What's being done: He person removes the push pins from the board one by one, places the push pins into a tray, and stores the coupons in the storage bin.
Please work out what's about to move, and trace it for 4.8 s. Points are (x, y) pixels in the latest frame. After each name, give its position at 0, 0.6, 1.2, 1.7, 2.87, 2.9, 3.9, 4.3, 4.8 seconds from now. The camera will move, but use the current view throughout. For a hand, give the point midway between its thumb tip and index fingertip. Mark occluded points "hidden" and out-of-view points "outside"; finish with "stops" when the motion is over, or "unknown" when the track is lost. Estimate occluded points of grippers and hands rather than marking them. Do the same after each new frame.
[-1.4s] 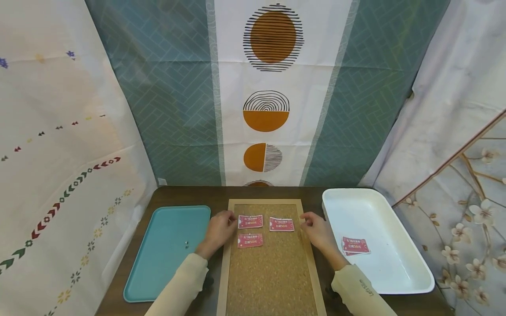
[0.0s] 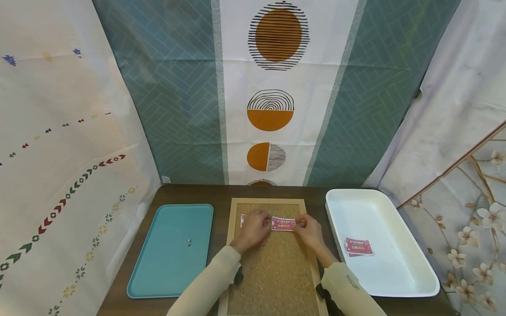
left hand: (268, 222) (277, 221) (279, 222) (282, 221) stops

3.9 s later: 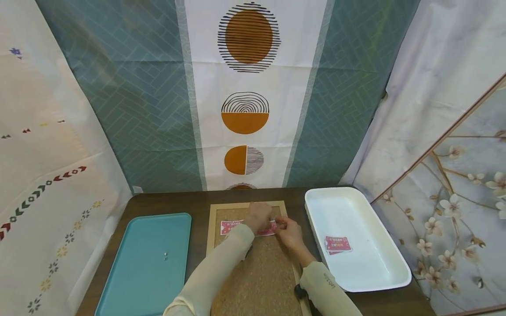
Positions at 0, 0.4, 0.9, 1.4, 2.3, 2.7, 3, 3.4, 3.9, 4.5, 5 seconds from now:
pink coupon: (266, 229) (265, 230) (265, 228) (264, 229) (264, 228) (265, 226) (266, 225) (268, 224) (277, 217) (291, 218) (305, 217)
small push pin: hidden hidden hidden (263, 214) (251, 216) (246, 214) (244, 213) (241, 212) (235, 214) (228, 218) (216, 221)
left hand: (266, 224) (265, 223) (264, 225) (262, 215) (248, 217) (243, 214) (240, 213) (237, 213) (232, 216) (224, 219) (213, 223)
right hand: (273, 225) (273, 225) (273, 225) (273, 225) (274, 224) (276, 222) (276, 220) (279, 218) (288, 213) (301, 212) (315, 214)

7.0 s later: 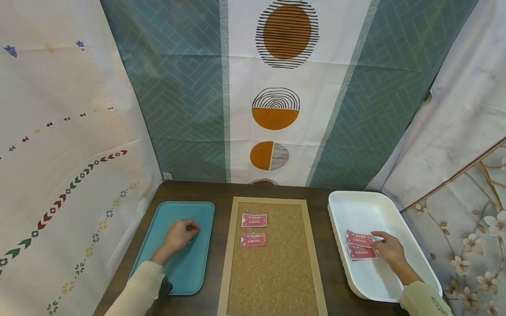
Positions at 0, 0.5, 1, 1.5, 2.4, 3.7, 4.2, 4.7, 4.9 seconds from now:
left hand: (195, 230) (194, 233) (193, 230) (199, 224) (218, 222) (235, 222) (246, 230) (251, 234) (252, 234)
right hand: (372, 239) (372, 242) (365, 229) (346, 223) (319, 221) (287, 233) (274, 238) (268, 238) (267, 237)

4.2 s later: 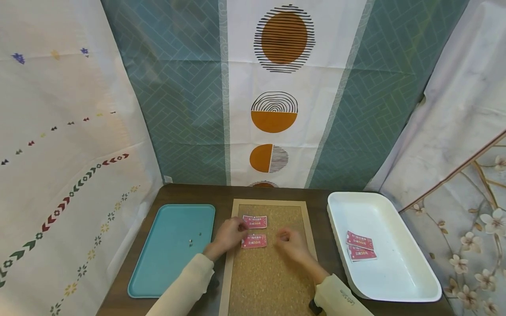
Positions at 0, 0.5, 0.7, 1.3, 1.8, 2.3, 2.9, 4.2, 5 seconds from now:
right hand: (274, 239) (268, 239) (267, 238) (263, 239) stops

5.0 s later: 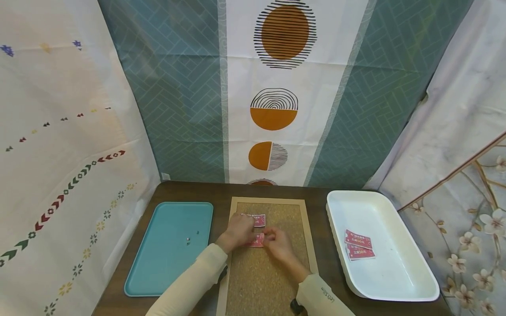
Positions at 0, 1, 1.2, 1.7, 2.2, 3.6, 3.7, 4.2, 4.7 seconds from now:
pink coupon: (255, 241) (254, 239) (255, 237) (264, 235) (270, 233) (292, 226) (293, 226) (303, 220) (312, 220)
small push pin: hidden (250, 228) (248, 225) (243, 223) (239, 221) (223, 222) (221, 222) (213, 224) hidden
left hand: (252, 235) (250, 230) (247, 227) (242, 225) (236, 224) (221, 224) (219, 224) (211, 225) (205, 228)
right hand: (260, 238) (262, 237) (263, 236) (274, 233) (279, 231) (302, 224) (303, 224) (314, 219) (324, 219)

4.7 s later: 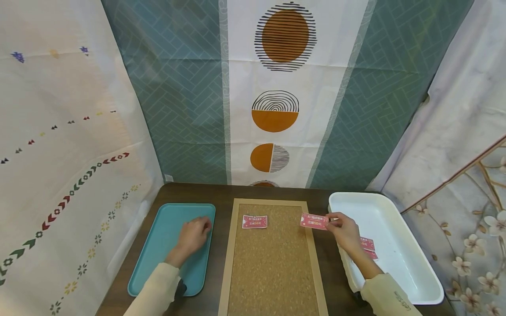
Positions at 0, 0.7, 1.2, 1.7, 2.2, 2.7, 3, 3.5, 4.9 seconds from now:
pink coupon: (314, 221) (328, 223) (339, 226) (350, 229) (354, 233) (354, 237) stops
left hand: (207, 229) (204, 234) (201, 237) (200, 237) (199, 235) (201, 235) (202, 233) (206, 228) (218, 225)
right hand: (325, 220) (339, 222) (350, 226) (360, 229) (365, 233) (364, 239) (364, 236) (351, 225) (313, 221)

